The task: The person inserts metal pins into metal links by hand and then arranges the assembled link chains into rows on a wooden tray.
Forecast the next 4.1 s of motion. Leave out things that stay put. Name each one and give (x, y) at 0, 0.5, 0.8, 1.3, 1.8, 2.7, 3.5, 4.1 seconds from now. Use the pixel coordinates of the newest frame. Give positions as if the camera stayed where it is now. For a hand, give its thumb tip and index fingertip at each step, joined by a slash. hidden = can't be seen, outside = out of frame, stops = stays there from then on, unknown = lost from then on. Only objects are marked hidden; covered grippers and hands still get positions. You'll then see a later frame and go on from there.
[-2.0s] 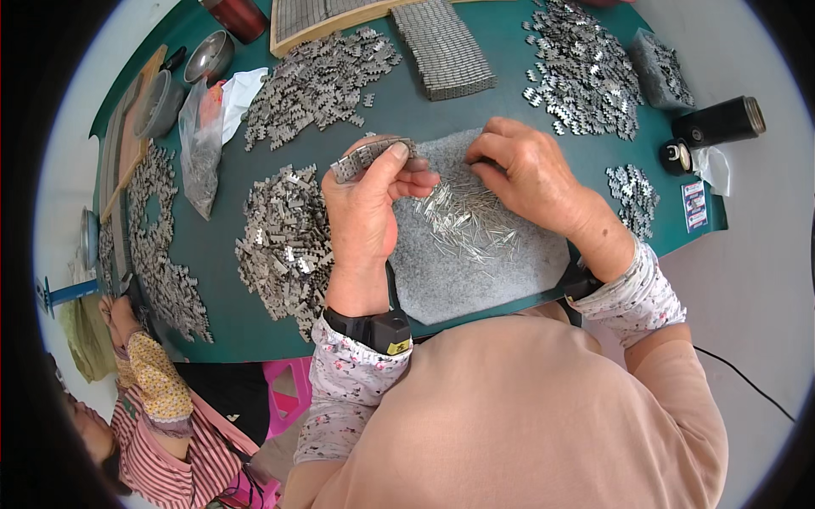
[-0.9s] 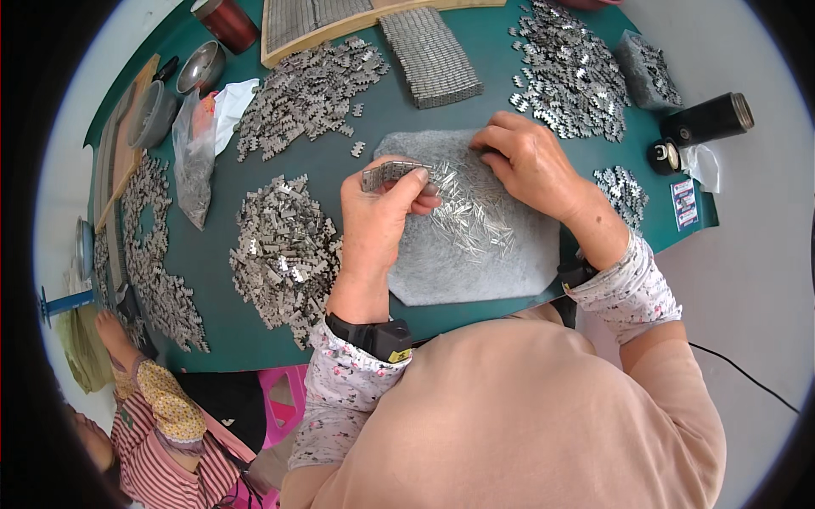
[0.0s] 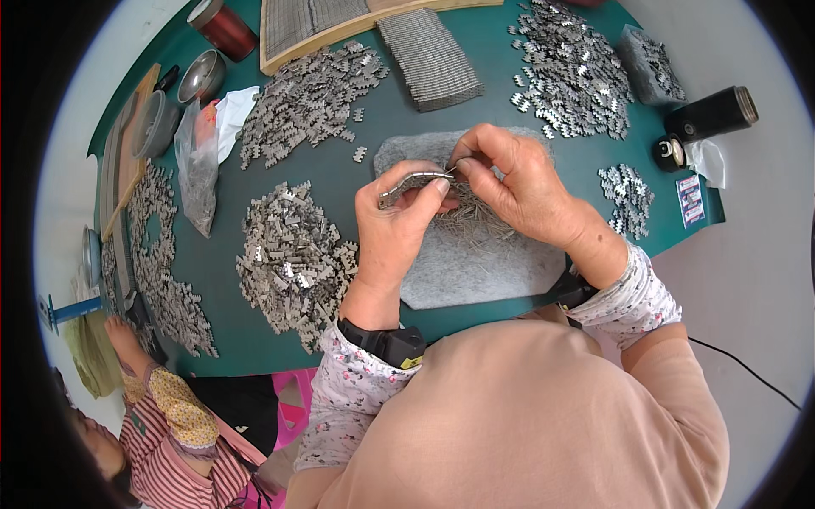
long metal link band: (411, 181) (417, 181) (418, 183) (412, 193) (411, 190) (418, 178) (391, 186) (389, 184)
left hand: (441, 181)/(446, 171) (444, 184)/(451, 173) (447, 185)/(451, 175) (432, 192)/(434, 188) (431, 183)/(437, 179) (370, 149)/(431, 176) (424, 171)/(427, 171) (423, 170)/(429, 171)
right hand: (464, 167)/(467, 157) (466, 168)/(470, 161) (468, 171)/(471, 164) (449, 186)/(449, 173) (449, 211)/(455, 178) (547, 129)/(555, 129) (610, 179)/(613, 170) (543, 174)/(546, 165)

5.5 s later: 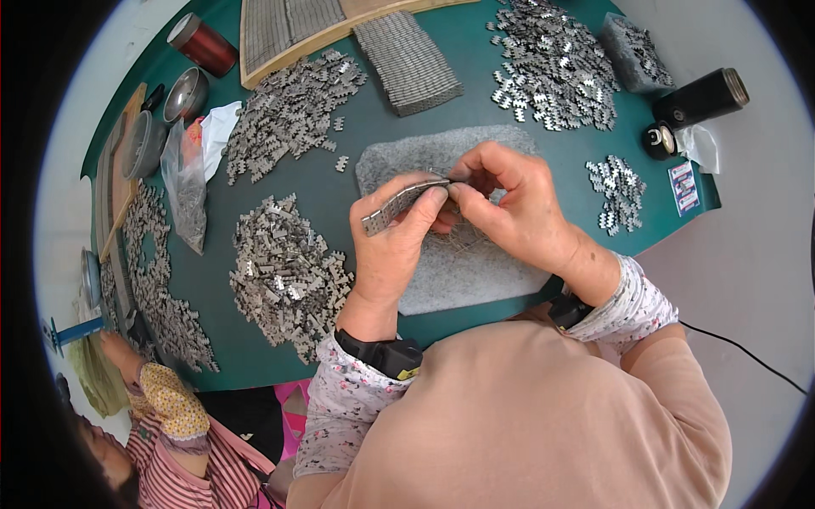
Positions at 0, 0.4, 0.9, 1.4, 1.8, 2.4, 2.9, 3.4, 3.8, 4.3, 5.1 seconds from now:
long metal link band: (402, 199) (359, 192) (382, 194) (409, 199) (417, 205) (391, 199) (404, 167) (427, 104) (433, 105) (425, 108) (436, 102)
left hand: (437, 189)/(440, 182) (392, 171)/(398, 164) (418, 181)/(425, 176) (442, 194)/(448, 187) (442, 200)/(446, 193) (427, 185)/(436, 181) (415, 167)/(429, 167) (405, 123)/(385, 121) (409, 124)/(380, 120) (408, 122)/(382, 122) (247, 171)/(269, 163)
right hand: (459, 191)/(461, 180) (471, 180)/(476, 174) (482, 185)/(479, 175) (469, 181)/(452, 172) (465, 190)/(452, 176) (442, 207)/(440, 179) (446, 172)/(451, 158) (458, 102)/(462, 91) (467, 102)/(478, 88) (462, 102)/(473, 96) (365, 152)/(367, 145)

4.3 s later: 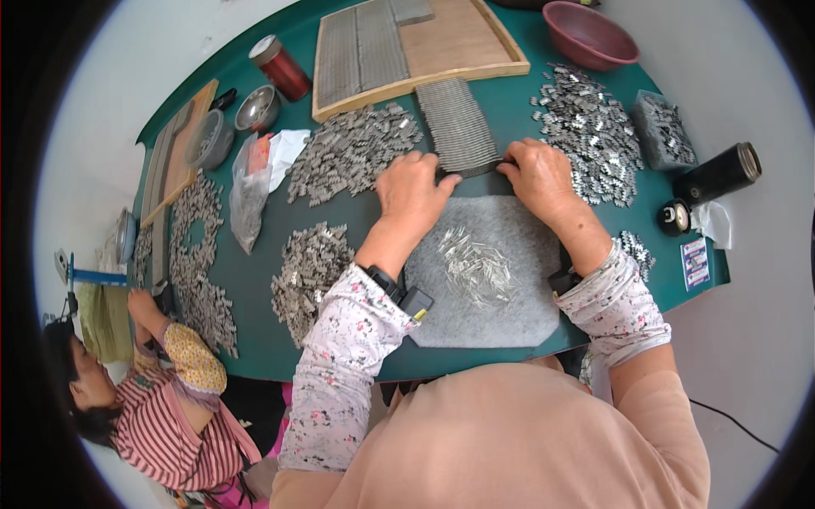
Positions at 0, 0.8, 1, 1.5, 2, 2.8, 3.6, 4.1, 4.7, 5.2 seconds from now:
short metal link band: hidden hidden hidden hidden hidden (367, 211) (384, 209) (383, 215) (369, 213) (387, 215)
left hand: (454, 179)/(432, 175) (314, 195)/(332, 192) (298, 203)/(321, 197) (292, 206)/(313, 200) (307, 210)/(321, 203) (359, 211)/(367, 207) (383, 214)/(385, 209) (382, 215)/(390, 214) (370, 212)/(375, 213) (389, 216)/(394, 214)
right hand: (503, 168)/(513, 163) (414, 199)/(416, 194) (409, 201)/(410, 194) (377, 261)/(377, 249) (383, 268)/(381, 253) (398, 191)/(407, 179) (398, 209)/(398, 203) (408, 197)/(405, 192) (407, 175)/(413, 162) (403, 213)/(403, 206)

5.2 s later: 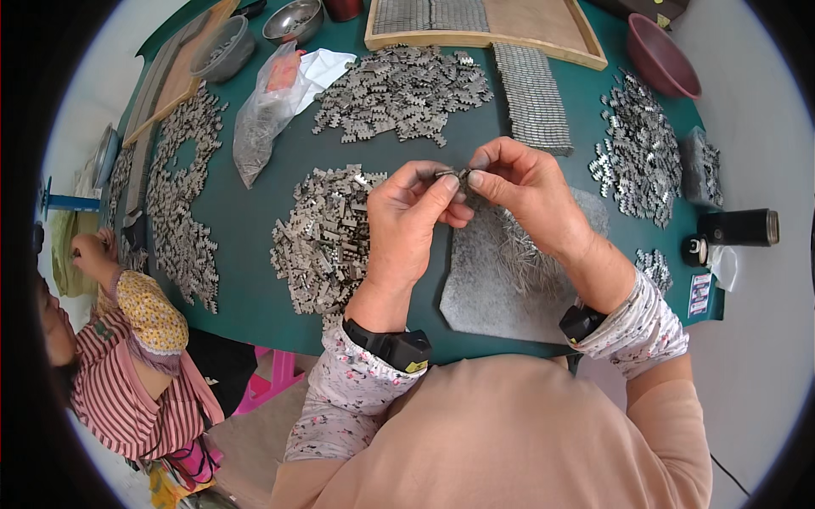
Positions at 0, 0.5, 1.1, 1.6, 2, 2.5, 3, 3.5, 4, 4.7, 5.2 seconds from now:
short metal link band: (446, 174) (450, 174) (406, 163) (411, 158) (431, 166) (464, 184) (518, 191) (505, 193) (522, 205) (533, 222) (532, 221)
left hand: (449, 176)/(453, 175) (454, 178)/(458, 180) (407, 161)/(417, 162) (411, 158)/(421, 153) (434, 167)/(441, 164) (470, 189)/(473, 184) (531, 200)/(530, 201) (511, 190)/(514, 193) (529, 209)/(532, 210) (538, 227)/(545, 224) (539, 229)/(543, 232)
right hand: (468, 177)/(467, 169) (475, 183)/(476, 173) (455, 139)/(462, 128) (483, 165)/(476, 156) (488, 180)/(488, 166) (493, 197)/(493, 182) (571, 204)/(567, 189) (550, 231)/(554, 228) (559, 224)/(563, 218) (562, 225)/(559, 209) (550, 242)/(563, 221)

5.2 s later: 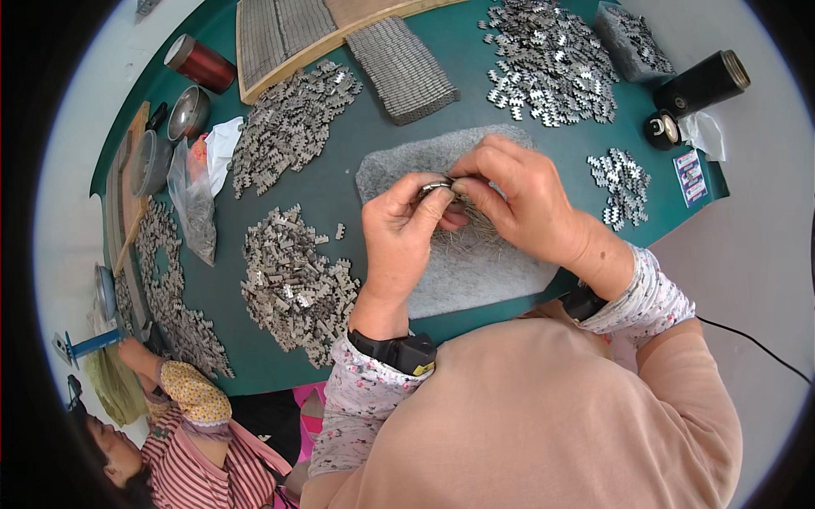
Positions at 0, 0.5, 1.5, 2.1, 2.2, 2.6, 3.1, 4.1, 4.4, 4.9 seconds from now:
short metal link band: (436, 186) (392, 171) (419, 173) (429, 179) (429, 179) (426, 181) (378, 170) (443, 187) (447, 199) (431, 193)
left hand: (448, 190)/(455, 190) (404, 172)/(415, 172) (418, 174)/(429, 170) (436, 184)/(444, 176) (437, 184)/(445, 176) (435, 185)/(447, 179) (380, 166)/(393, 168) (444, 190)/(458, 189) (450, 197)/(458, 194) (429, 187)/(445, 178)
right hand: (465, 197)/(464, 171) (469, 168)/(463, 145) (469, 164)/(464, 149) (444, 165)/(442, 161) (444, 166)/(442, 163) (444, 185)/(443, 165) (463, 149)/(461, 139) (453, 174)/(444, 164) (455, 202)/(447, 186) (440, 220)/(430, 171)

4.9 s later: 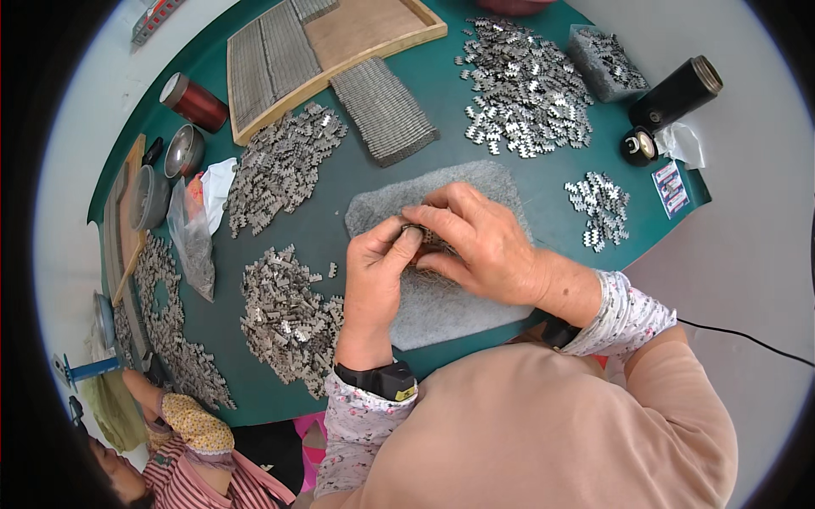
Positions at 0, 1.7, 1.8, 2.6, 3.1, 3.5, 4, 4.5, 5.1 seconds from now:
short metal link band: (415, 230) (404, 195) (403, 194) (310, 204) (237, 237) (249, 224) (344, 201) (364, 197) (354, 200)
left hand: (414, 225)/(428, 215) (376, 181)/(409, 204) (371, 180)/(407, 201) (317, 196)/(325, 197) (233, 222)/(245, 219) (252, 210)/(260, 208) (355, 193)/(360, 190) (376, 194)/(384, 193) (359, 195)/(367, 195)
right hand: (424, 255)/(412, 211) (471, 132)/(477, 125) (469, 134)/(476, 126) (456, 135)/(454, 122) (331, 189)/(328, 179) (320, 192)/(318, 177) (379, 192)/(374, 177) (432, 173)/(426, 165) (441, 210)/(423, 206)

